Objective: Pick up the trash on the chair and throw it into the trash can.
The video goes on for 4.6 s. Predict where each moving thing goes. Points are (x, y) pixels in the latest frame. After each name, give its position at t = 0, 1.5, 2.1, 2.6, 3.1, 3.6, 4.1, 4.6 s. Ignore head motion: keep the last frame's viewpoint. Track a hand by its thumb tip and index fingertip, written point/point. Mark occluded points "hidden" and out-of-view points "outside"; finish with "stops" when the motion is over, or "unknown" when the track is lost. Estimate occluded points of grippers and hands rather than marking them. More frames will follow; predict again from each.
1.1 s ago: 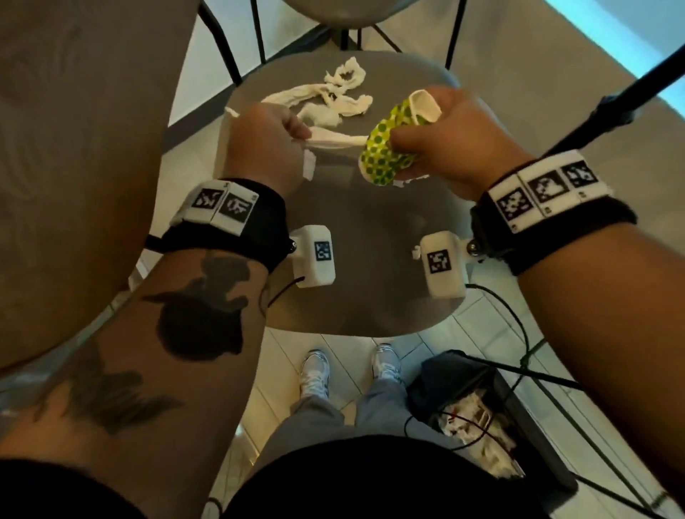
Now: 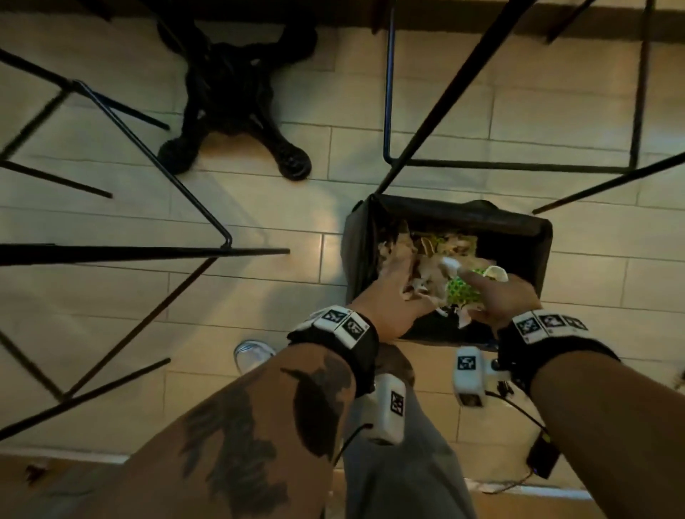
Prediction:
green dotted paper cup: (469, 287) hidden (434, 242) stops
small white paper scrap: hidden hidden (406, 293) (389, 282) hidden hidden hidden hidden
left hand: (436, 298)/(418, 256) outside (411, 291)/(405, 292) (391, 328)/(365, 267) unknown
right hand: (459, 273)/(477, 276) outside (476, 307)/(477, 301) unknown

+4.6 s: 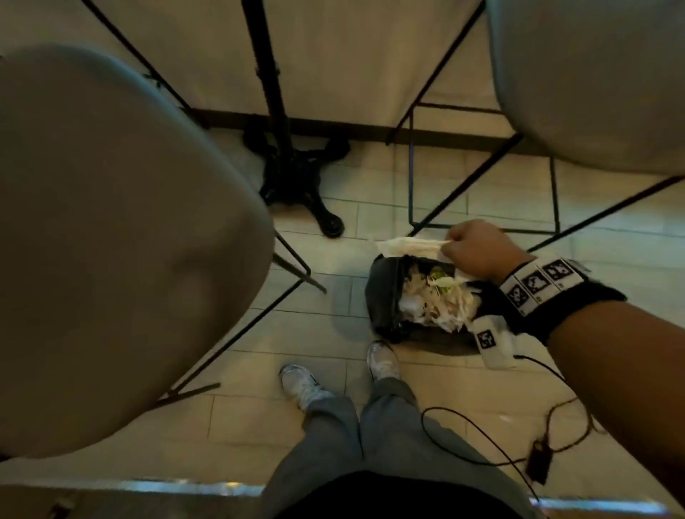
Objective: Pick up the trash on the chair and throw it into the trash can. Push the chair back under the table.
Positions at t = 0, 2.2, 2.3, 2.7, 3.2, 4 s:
gray chair with wooden backrest: (102, 251) hidden hidden hidden hidden outside

